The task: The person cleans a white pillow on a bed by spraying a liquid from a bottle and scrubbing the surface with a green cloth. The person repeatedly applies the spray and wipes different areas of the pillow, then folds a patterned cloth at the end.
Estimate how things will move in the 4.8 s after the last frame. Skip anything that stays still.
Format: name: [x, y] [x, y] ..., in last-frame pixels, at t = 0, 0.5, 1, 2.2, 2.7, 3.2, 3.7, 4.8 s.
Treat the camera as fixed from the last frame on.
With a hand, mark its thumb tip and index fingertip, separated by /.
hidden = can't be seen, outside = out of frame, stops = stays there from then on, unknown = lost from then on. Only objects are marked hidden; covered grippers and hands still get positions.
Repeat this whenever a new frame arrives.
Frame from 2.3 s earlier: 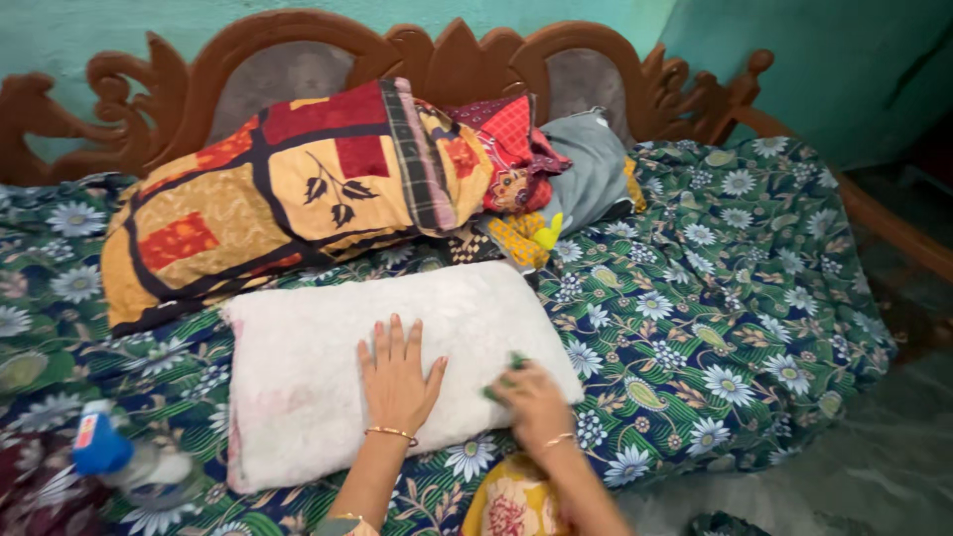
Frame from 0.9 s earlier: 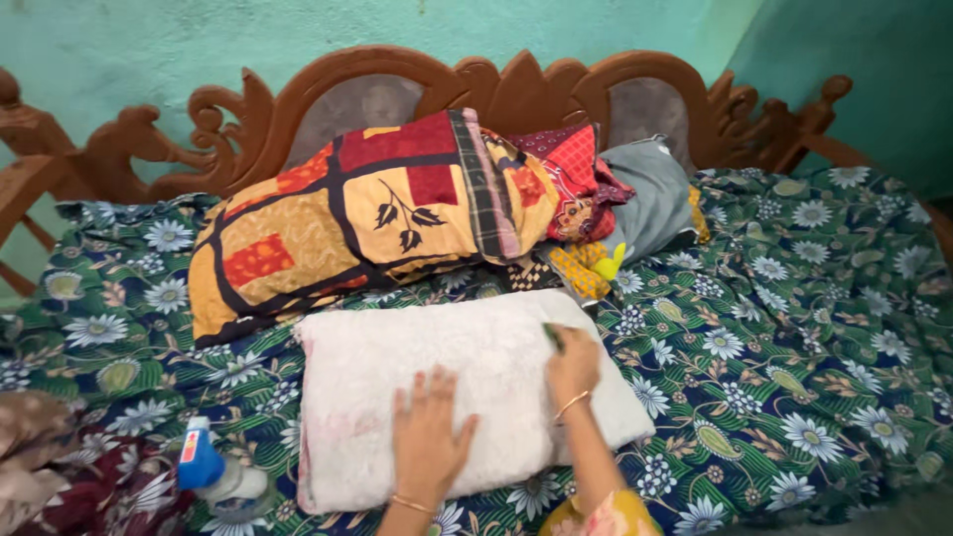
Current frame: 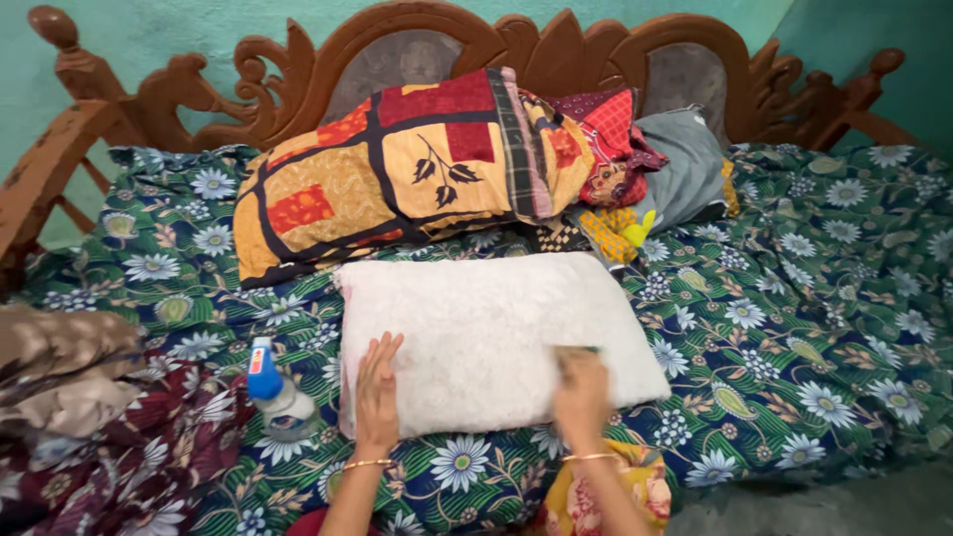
green cloth: [573, 354] [459, 388] [504, 325] [351, 339] [369, 353] [438, 266] [539, 264] [467, 345]
left hand: [387, 372]/[397, 339] [362, 370]/[372, 343] [396, 376]/[365, 342] [386, 387]/[338, 367] [388, 388]/[332, 369] [408, 381]/[379, 351] [438, 344]/[407, 313] [425, 353]/[404, 318]
right hand: [570, 382]/[560, 356] [460, 437]/[454, 430] [498, 348]/[489, 336] [362, 357]/[357, 361] [389, 394]/[372, 393] [445, 269]/[424, 270] [544, 273]/[532, 261] [456, 382]/[436, 364]

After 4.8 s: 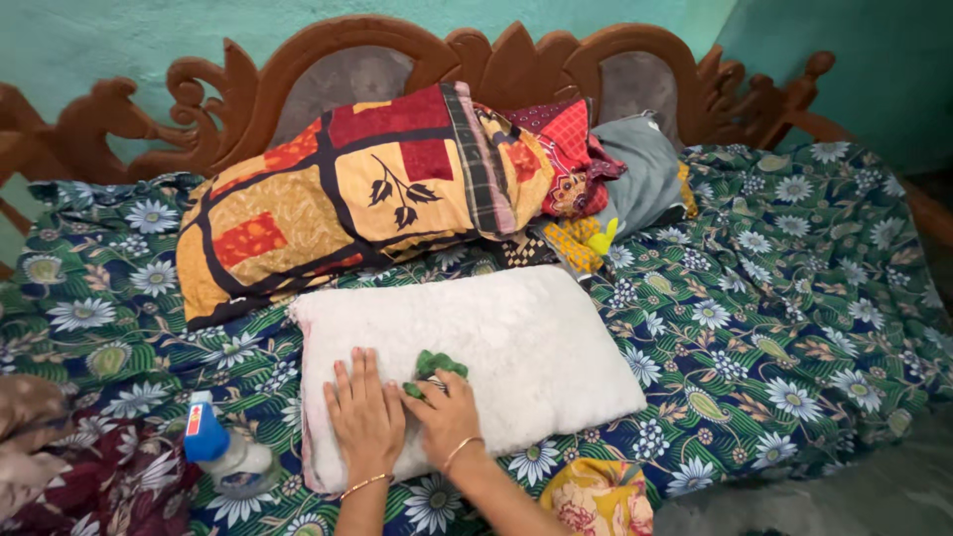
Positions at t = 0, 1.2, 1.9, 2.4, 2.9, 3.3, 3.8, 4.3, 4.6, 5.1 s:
green cloth: [436, 371] [468, 383] [436, 381] [566, 327] [447, 375] [542, 281] [527, 307] [375, 429] [576, 397] [632, 380]
left hand: [391, 384]/[366, 348] [398, 397]/[369, 363] [388, 400]/[371, 361] [393, 400]/[369, 364] [391, 400]/[368, 364] [394, 400]/[372, 363] [389, 408]/[361, 375] [324, 451]/[301, 420] [449, 438]/[422, 402] [630, 431]/[619, 385]
right hand: [427, 412]/[404, 395] [479, 392]/[465, 381] [395, 399]/[390, 388] [570, 334]/[563, 323] [415, 398]/[402, 386] [533, 293]/[525, 287] [495, 297]/[490, 288] [383, 486]/[353, 484] [577, 431]/[547, 430] [654, 355]/[650, 335]

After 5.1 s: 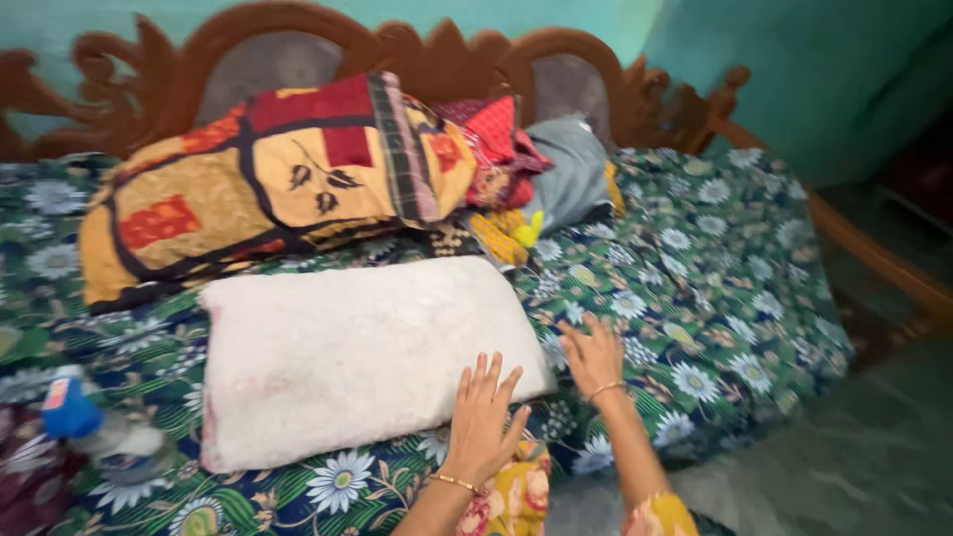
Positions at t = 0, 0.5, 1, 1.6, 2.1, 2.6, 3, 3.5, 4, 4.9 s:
green cloth: [537, 368] [597, 355] stops
spray bottle with blue nozzle: [101, 432] [101, 432] [317, 351] [618, 354] [608, 355] [608, 355] [600, 355] [594, 339] stops
left hand: [525, 410]/[517, 367] [151, 437]/[3, 473] [330, 363]/[295, 324] [529, 410]/[522, 365] [453, 424]/[450, 388] [126, 460]/[116, 435] [464, 409]/[466, 385] [558, 434]/[563, 407] [521, 433]/[525, 404] outside
right hand: [564, 342]/[560, 323] [275, 437]/[263, 418] [327, 407]/[341, 350] [590, 377]/[622, 363] [541, 364]/[600, 359] [529, 361]/[566, 354] [568, 368]/[594, 373] [570, 359]/[605, 345] [581, 369]/[627, 354] outside

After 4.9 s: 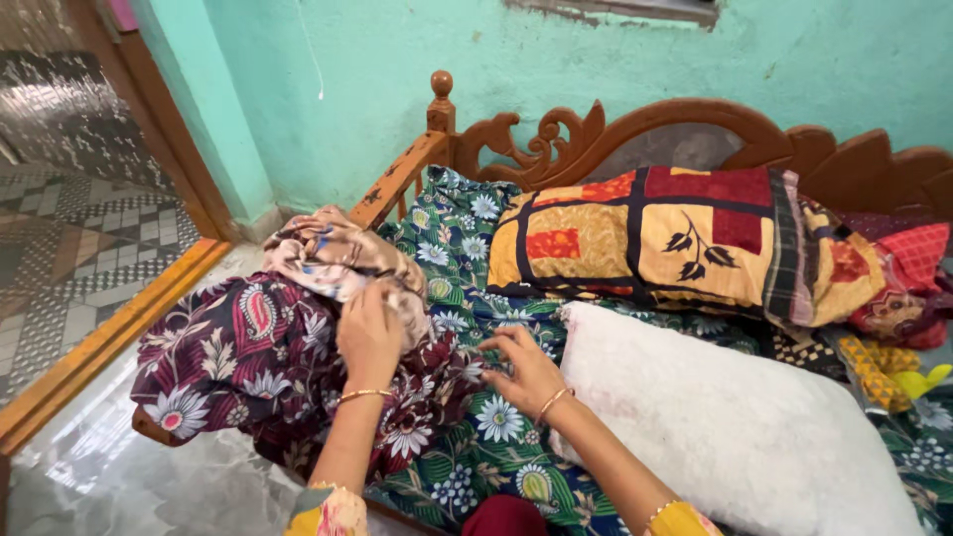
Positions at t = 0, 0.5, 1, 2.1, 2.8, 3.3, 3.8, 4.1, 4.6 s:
beige floral satin pillowcase: [362, 275] [634, 286] [814, 381] [779, 482] [759, 514] [778, 494] [760, 458] [713, 474] [784, 486]
left hand: [387, 304]/[388, 289] [615, 154]/[635, 142] [716, 435]/[718, 405] [727, 397]/[749, 416] [726, 459]/[722, 466] [753, 425]/[779, 397] [725, 405]/[745, 379] [677, 388]/[649, 382] [775, 399]/[758, 405]
right hand: [481, 375]/[482, 345] [570, 329]/[597, 271] [893, 285]/[871, 277] [847, 455]/[836, 419] [856, 450]/[802, 427] [853, 461]/[849, 430] [770, 428]/[771, 414] [748, 441]/[744, 442] [837, 390]/[828, 367]

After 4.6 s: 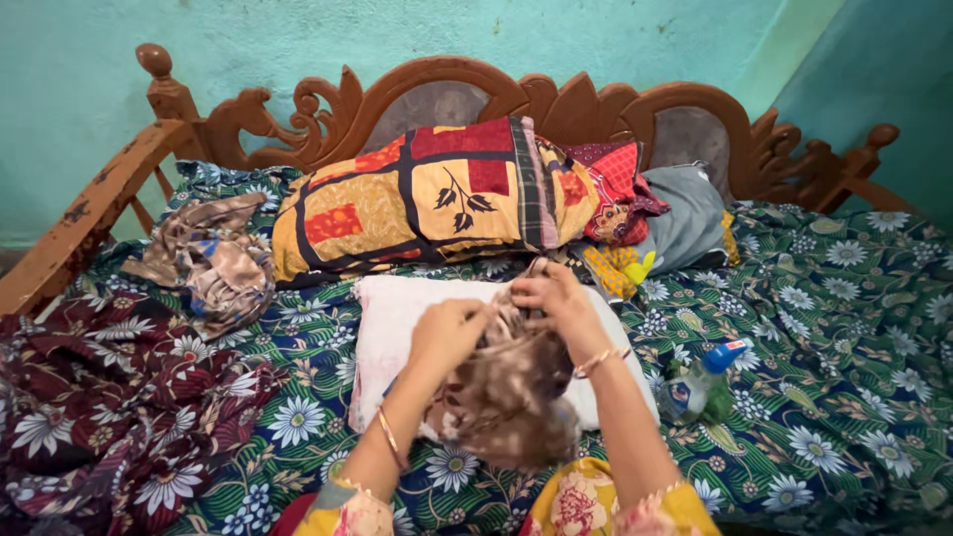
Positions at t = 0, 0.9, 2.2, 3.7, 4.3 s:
beige floral satin pillowcase: [509, 380] [473, 343] [439, 317] [481, 317] [481, 398]
left hand: [494, 309]/[490, 318] [404, 316]/[404, 298] [365, 202]/[365, 195] [406, 307]/[403, 284] [408, 307]/[398, 274]
right hand: [534, 286]/[534, 269] [479, 360]/[472, 336] [492, 340]/[498, 340] [594, 238]/[601, 231] [539, 284]/[550, 255]

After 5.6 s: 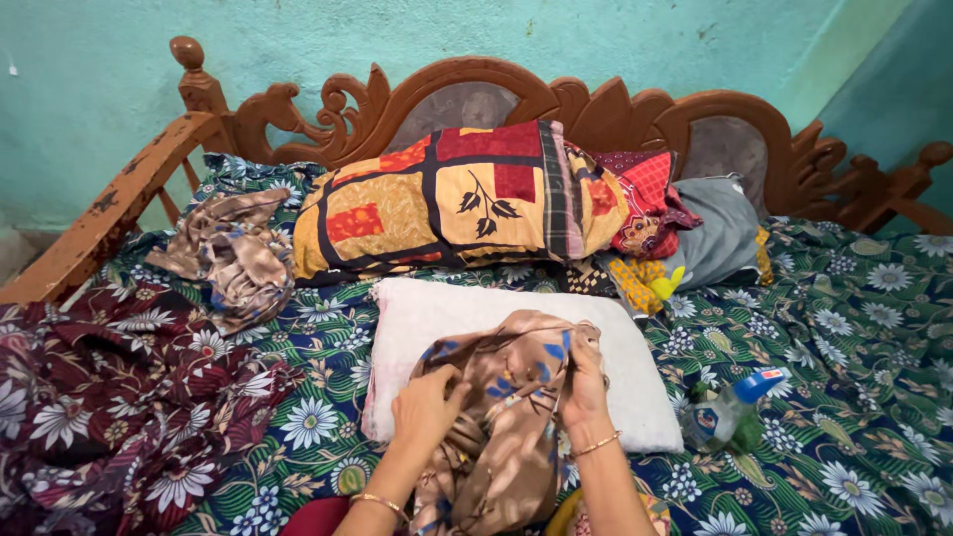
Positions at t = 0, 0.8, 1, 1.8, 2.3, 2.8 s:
beige floral satin pillowcase: [499, 417] [510, 404] [519, 378] [480, 415] [463, 339] [466, 284]
left hand: [467, 389]/[454, 377] [503, 370]/[492, 331] [422, 356]/[432, 356] [505, 364]/[488, 358] [300, 143]/[322, 138] [100, 143]/[142, 166]
right hand: [578, 336]/[565, 330] [578, 299]/[562, 286] [626, 273]/[618, 265] [518, 388]/[505, 352] [611, 317]/[615, 305] [765, 246]/[760, 220]

